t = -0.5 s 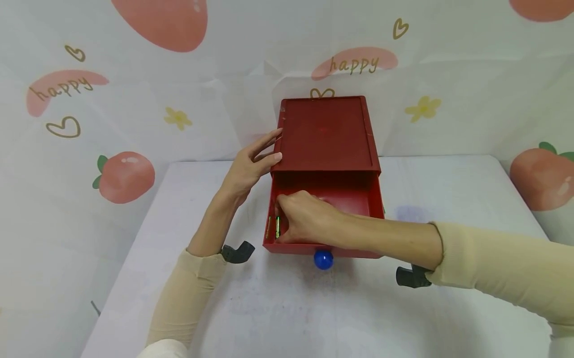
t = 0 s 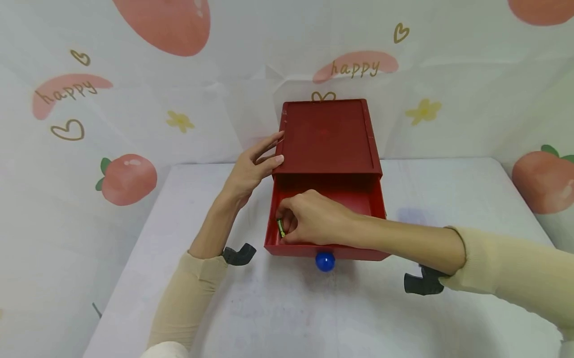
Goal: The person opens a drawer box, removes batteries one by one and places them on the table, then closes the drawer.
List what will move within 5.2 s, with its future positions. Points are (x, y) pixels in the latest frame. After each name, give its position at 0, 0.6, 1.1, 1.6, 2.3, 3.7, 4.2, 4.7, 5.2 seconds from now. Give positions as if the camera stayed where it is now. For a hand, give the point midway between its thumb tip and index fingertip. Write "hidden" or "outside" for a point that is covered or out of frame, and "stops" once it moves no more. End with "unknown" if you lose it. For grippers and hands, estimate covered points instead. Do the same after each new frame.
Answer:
green and yellow battery: (281, 229) (284, 224) (294, 215) (311, 205) (345, 185) (392, 170) (395, 175) (400, 179) (401, 184)
right hand: (276, 233) (281, 231) (292, 222) (309, 212) (343, 190) (392, 175) (397, 180) (400, 182) (400, 187)

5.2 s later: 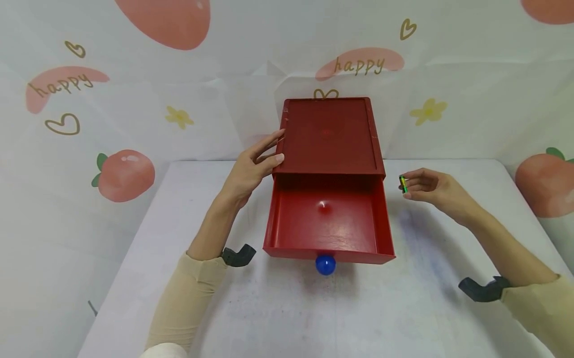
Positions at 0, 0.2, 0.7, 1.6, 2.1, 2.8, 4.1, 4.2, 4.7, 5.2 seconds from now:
green and yellow battery: (404, 185) (401, 188) (399, 196) (395, 207) stops
right hand: (403, 188) (401, 191) (399, 199) (394, 210) (393, 210) (393, 211) (395, 219) (394, 222) (384, 237) (373, 254)

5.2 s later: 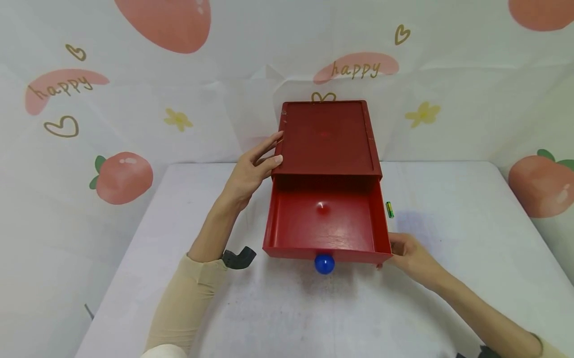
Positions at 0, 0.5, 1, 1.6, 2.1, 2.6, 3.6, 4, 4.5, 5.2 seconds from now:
red drawer with blue knob: (326, 220) (326, 220) (326, 220) (326, 220) (326, 220) (326, 219) (327, 217) (326, 213) (326, 206) (327, 197)
right hand: (370, 253) (357, 263) (345, 281) (334, 283) (321, 279) (313, 273) (314, 267) (314, 259) (312, 241) (316, 220)

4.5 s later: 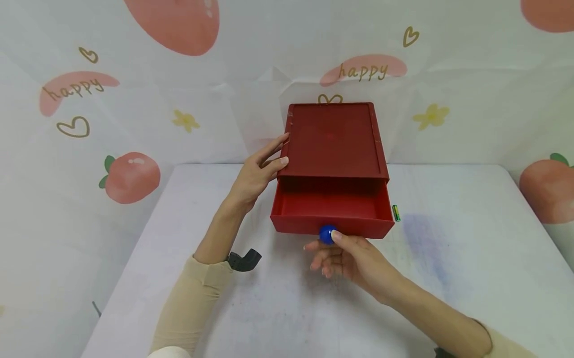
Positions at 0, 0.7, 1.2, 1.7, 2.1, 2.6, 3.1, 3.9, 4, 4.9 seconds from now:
red drawer with blue knob: (332, 208) (333, 199) (333, 194) (333, 190) stops
right hand: (317, 243) (322, 222) (323, 209) (322, 201) (323, 198) (322, 196) (319, 207) (319, 225) (320, 225) (322, 214)

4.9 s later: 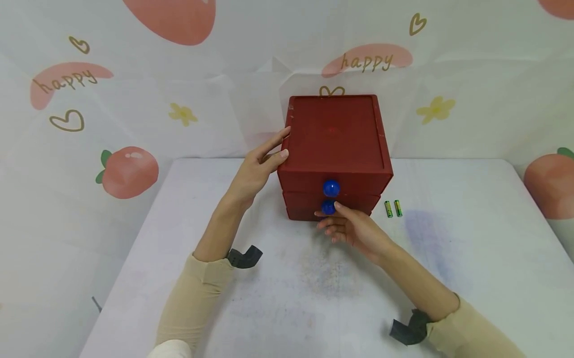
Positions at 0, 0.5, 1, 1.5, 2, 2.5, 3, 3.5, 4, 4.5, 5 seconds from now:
red drawer with blue knob: (331, 206) (331, 205) (332, 206) (332, 207) (332, 213) (332, 219) (331, 225) (331, 228) (331, 232) (332, 235) (332, 238)
right hand: (323, 210) (320, 209) (322, 210) (322, 217) (321, 234) (322, 247) (323, 258) (322, 265) (322, 274) (322, 282) (321, 286)

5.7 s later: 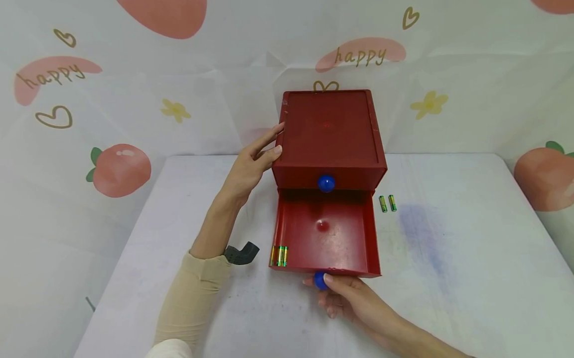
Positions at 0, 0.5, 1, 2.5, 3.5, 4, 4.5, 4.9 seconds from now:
right hand: (312, 281) (312, 279) (313, 278) (325, 307) (324, 288) (314, 260) (300, 245) (293, 241)

